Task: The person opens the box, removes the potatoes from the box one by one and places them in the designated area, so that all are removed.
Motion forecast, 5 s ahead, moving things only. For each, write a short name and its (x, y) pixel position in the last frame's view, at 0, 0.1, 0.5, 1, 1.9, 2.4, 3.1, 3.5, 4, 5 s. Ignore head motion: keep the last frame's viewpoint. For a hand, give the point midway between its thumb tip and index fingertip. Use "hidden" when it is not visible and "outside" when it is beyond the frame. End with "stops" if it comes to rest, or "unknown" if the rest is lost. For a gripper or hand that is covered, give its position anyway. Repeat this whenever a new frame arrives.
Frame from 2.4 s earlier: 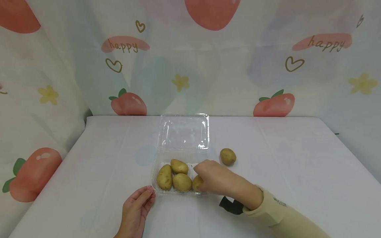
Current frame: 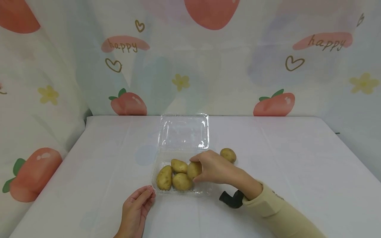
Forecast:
small round potato: (195, 171) (194, 169) (197, 167) (202, 164) (215, 160) (223, 157) (237, 153) (242, 152) (245, 152) (244, 156)
right hand: (199, 170) (199, 170) (201, 167) (206, 165) (219, 161) (228, 158) (241, 154) (246, 152) (250, 153) (249, 156)

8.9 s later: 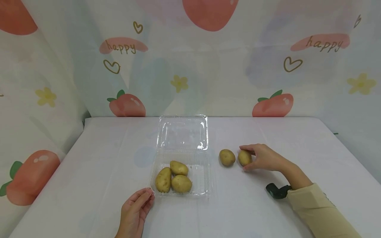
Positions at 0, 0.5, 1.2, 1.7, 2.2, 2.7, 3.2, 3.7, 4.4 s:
right hand: (248, 158) (245, 155) (237, 154) (229, 155) (215, 156) (202, 161) (189, 166) (186, 166) (186, 168)

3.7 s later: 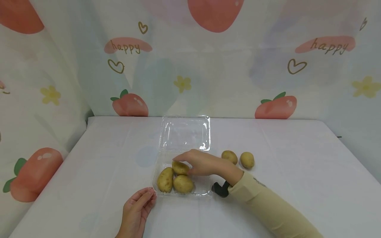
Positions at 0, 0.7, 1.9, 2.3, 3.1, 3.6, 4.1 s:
tapered oval potato: (181, 168) (181, 169) (181, 170) (181, 170) (183, 168) (187, 166) (190, 164)

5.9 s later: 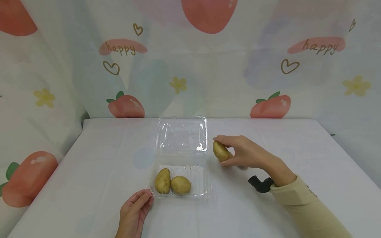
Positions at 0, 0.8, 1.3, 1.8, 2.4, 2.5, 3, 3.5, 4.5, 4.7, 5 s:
tapered oval potato: (221, 151) (244, 147) (252, 149) (257, 152) (258, 155) (259, 157) (259, 159) stops
right hand: (225, 153) (247, 148) (255, 150) (260, 152) (262, 156) (262, 157) (261, 159) stops

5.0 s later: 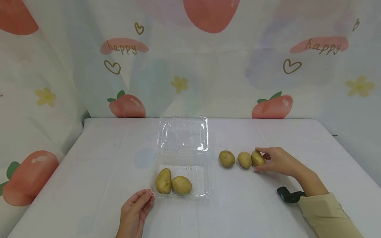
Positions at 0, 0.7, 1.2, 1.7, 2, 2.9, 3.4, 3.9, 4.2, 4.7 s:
right hand: (260, 160) (263, 158) (254, 155) (237, 156) (229, 160) (202, 169) (191, 174) (187, 178) (186, 181) (186, 182)

